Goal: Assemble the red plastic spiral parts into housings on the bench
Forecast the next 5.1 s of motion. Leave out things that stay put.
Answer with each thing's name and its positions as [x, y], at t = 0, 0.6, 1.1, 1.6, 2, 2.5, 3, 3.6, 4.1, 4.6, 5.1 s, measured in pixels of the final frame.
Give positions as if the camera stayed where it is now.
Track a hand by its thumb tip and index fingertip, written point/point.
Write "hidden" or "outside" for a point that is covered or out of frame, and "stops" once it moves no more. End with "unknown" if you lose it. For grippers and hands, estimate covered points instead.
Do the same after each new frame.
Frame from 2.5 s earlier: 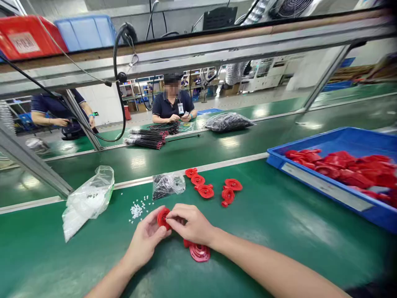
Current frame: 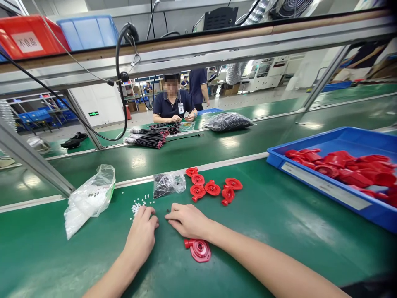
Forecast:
red plastic spiral housing: [200, 250] [200, 250] [200, 250] [200, 250] [200, 250] [200, 250] [179, 241] [166, 220] [167, 221] [187, 192] [191, 192]
left hand: [154, 219]/[158, 228] [168, 216]/[164, 226] [166, 216]/[160, 226] [167, 217]/[161, 226] [167, 218]/[161, 226] [171, 222]/[171, 227] [182, 245]/[185, 239] [160, 215]/[163, 211] [167, 223]/[167, 216] [138, 212]/[142, 216] [144, 213]/[146, 219]
right hand: [170, 221]/[165, 221] [167, 219]/[165, 221] [167, 222]/[160, 226] [168, 226]/[159, 226] [168, 221]/[159, 221] [169, 213]/[167, 213] [178, 202]/[176, 206] [170, 219]/[167, 221] [169, 221]/[166, 225] [187, 198]/[186, 201] [173, 217]/[173, 216]

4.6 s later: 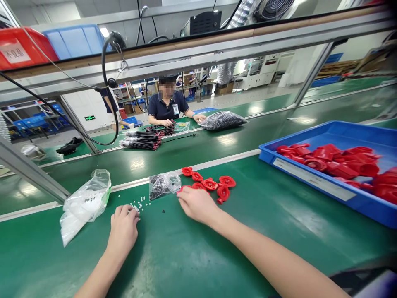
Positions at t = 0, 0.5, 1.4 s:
left hand: [134, 215]/[139, 219] [140, 215]/[142, 221] [162, 218]/[158, 227]
right hand: [182, 199]/[181, 201] [169, 218]/[169, 217] [162, 219]/[162, 222]

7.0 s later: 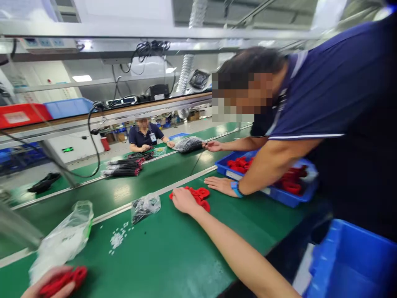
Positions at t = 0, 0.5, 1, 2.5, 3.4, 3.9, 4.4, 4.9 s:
red plastic spiral housing: hidden [53, 264] [141, 243] [174, 209] stops
right hand: [174, 197]/[176, 197] [169, 200]/[169, 203] [146, 234]/[145, 239] [160, 225]/[156, 224] [153, 237]/[153, 237] [144, 238]/[143, 242] [142, 240]/[138, 244] [141, 240]/[142, 244]

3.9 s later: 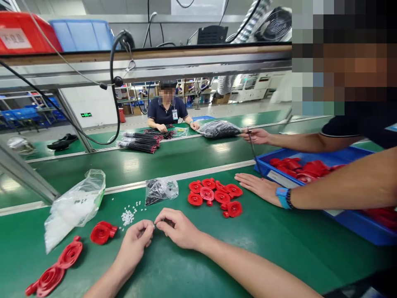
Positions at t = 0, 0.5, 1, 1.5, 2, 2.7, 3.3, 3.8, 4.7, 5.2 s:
red plastic spiral housing: [101, 233] [101, 233] [101, 233] [115, 222] [154, 226] [153, 230] [147, 221] [156, 229] [153, 228] [160, 233]
red plastic spiral housing: [103, 236] [103, 236] [103, 236] [113, 228] [149, 226] [148, 231] [142, 222] [152, 228] [149, 227] [154, 235]
left hand: [156, 223]/[154, 233] [157, 223]/[154, 234] [152, 225]/[151, 236] [121, 229]/[125, 220] [154, 240]/[151, 211] [157, 248]/[151, 218] [148, 233]/[146, 212] [155, 244]/[152, 217] [157, 244]/[149, 218] [160, 250]/[156, 225]
right hand: [158, 224]/[156, 228] [157, 227]/[151, 229] [156, 227]/[156, 231] [161, 228]/[158, 234] [159, 228]/[157, 234] [160, 233]/[156, 236] [167, 221]/[163, 225] [161, 230]/[158, 234] [162, 242]/[153, 233] [155, 251]/[155, 219]

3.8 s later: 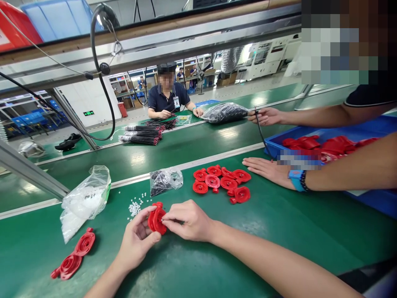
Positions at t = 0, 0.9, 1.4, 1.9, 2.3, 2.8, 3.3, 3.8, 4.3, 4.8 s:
red plastic spiral housing: [159, 219] [156, 219] [163, 223] [194, 197] [202, 194] stops
red plastic spiral housing: [154, 219] [150, 219] [155, 226] [168, 241] [162, 244] stops
left hand: [160, 233]/[156, 208] [162, 233]/[154, 209] [165, 238]/[160, 215] [176, 259]/[173, 225] [144, 205]/[149, 200] [140, 198]/[144, 199] [157, 206]/[156, 214] [161, 211]/[159, 218] [159, 211]/[159, 217] [158, 209]/[157, 217]
right hand: [165, 220]/[163, 224] [167, 231]/[158, 223] [160, 240]/[159, 210] [189, 201]/[192, 191] [169, 215]/[165, 212] [169, 213]/[166, 213] [164, 210]/[163, 212] [159, 210]/[159, 213] [159, 213]/[153, 214] [160, 215]/[150, 214]

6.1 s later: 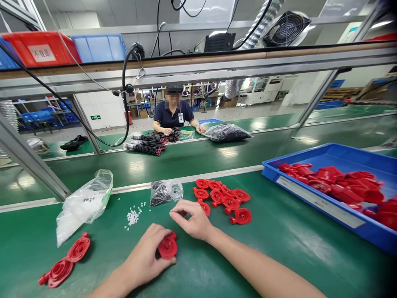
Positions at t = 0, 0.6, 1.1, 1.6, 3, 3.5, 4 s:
red plastic spiral housing: [167, 246] [157, 229] [156, 235] [176, 215] hidden hidden hidden
left hand: [173, 261]/[174, 234] [159, 234]/[163, 217] [156, 238]/[166, 221] [153, 229]/[157, 213] [145, 218]/[148, 223] [156, 223]/[153, 229] [157, 220]/[156, 226]
right hand: [171, 214]/[171, 219] [163, 230]/[161, 232] [161, 234]/[160, 239] [182, 213]/[183, 216] [158, 195]/[162, 194] [164, 215]/[162, 217] [162, 212]/[162, 215]

